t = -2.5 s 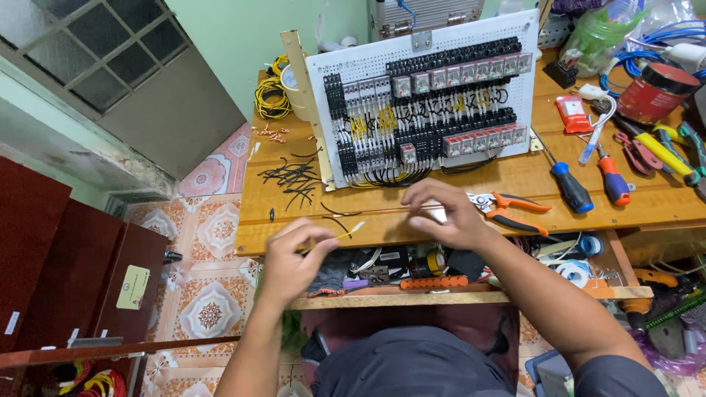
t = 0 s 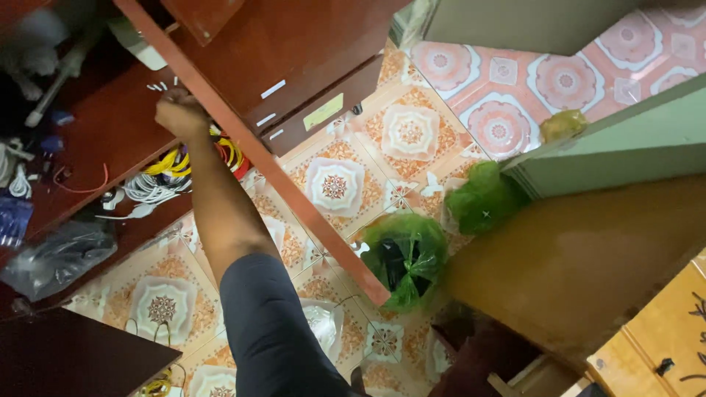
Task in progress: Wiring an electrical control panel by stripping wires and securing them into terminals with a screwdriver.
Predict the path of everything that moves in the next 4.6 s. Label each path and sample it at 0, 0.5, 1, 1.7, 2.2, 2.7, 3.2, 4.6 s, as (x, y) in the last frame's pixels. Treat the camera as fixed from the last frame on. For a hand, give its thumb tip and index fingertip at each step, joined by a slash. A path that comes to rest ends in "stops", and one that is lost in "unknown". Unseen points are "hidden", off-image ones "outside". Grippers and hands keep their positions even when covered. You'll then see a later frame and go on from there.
bunch of black wire scraps: outside outside outside outside outside outside outside (676, 362)
left hand: (186, 95)/(189, 92) (337, 62)/(337, 71) unknown

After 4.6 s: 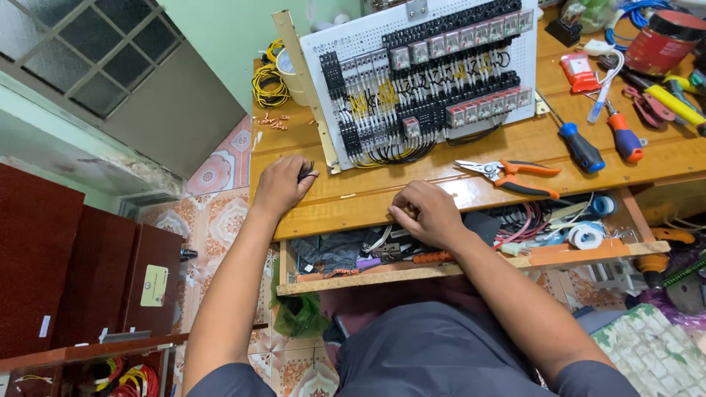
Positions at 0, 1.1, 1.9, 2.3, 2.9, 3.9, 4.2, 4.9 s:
bunch of black wire scraps: (304, 171) (169, 170) (283, 192) hidden hidden hidden hidden hidden
few curved black wire scraps: hidden (293, 187) (293, 187) (293, 187) (293, 187) (299, 184) (301, 183) (312, 169)
left hand: (315, 177)/(305, 169) (173, 155)/(181, 169) (282, 183)/(281, 191) (248, 181)/(249, 179) (274, 217)/(272, 179) (292, 187)/(281, 187) (285, 172)/(283, 173) (313, 172)/(304, 173)
right hand: (391, 208)/(398, 206) (389, 206)/(400, 207) (394, 208)/(415, 232) (415, 212)/(431, 224) (388, 208)/(403, 213) stops

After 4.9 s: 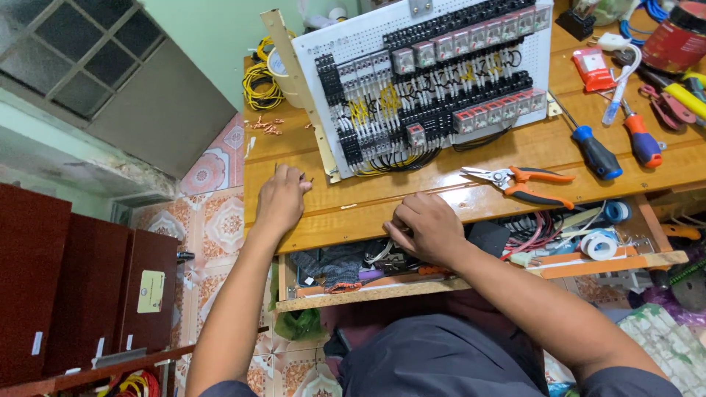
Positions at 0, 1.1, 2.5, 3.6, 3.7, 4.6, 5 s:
small white wire sleeve: (349, 206) (349, 206) (349, 206) (349, 206) (349, 206) (355, 199) (322, 207)
left hand: (307, 182)/(297, 183) (274, 158)/(258, 159) (243, 164)/(237, 148) (291, 193)/(289, 186) (290, 189)/(286, 186) (348, 209)/(353, 204) (311, 216)/(317, 214)

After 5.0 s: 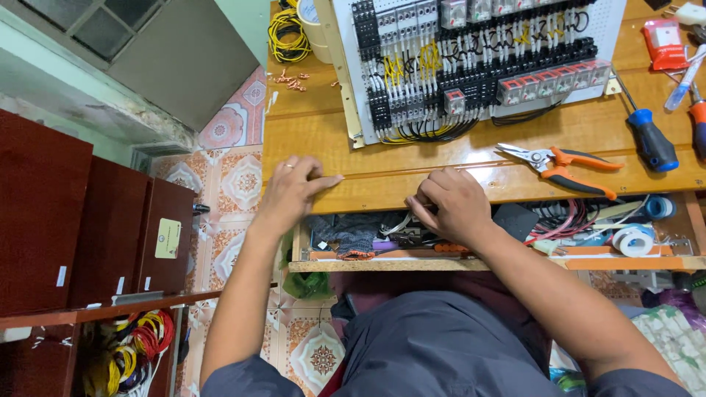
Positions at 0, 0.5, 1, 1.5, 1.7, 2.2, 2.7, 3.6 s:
small white wire sleeve: (340, 178) (273, 181) (248, 158) hidden hidden hidden hidden hidden
coil of yellow and black wire: (289, 37) (289, 37) (289, 37) (289, 37) (289, 37) (289, 37) (289, 37) (271, 29)
left hand: (328, 185)/(335, 185) (257, 197)/(274, 185) (244, 166)/(245, 163) (267, 73)/(267, 62) (332, 83)/(325, 69) (305, 83)/(296, 74) (274, 78)/(271, 63) (238, 20)/(235, 2)
right hand: (411, 194)/(428, 202) (412, 196)/(429, 202) (412, 196)/(430, 204) (410, 200)/(429, 205) (412, 199)/(430, 206) (412, 196)/(429, 202) (407, 202)/(426, 202) (409, 211)/(428, 215)

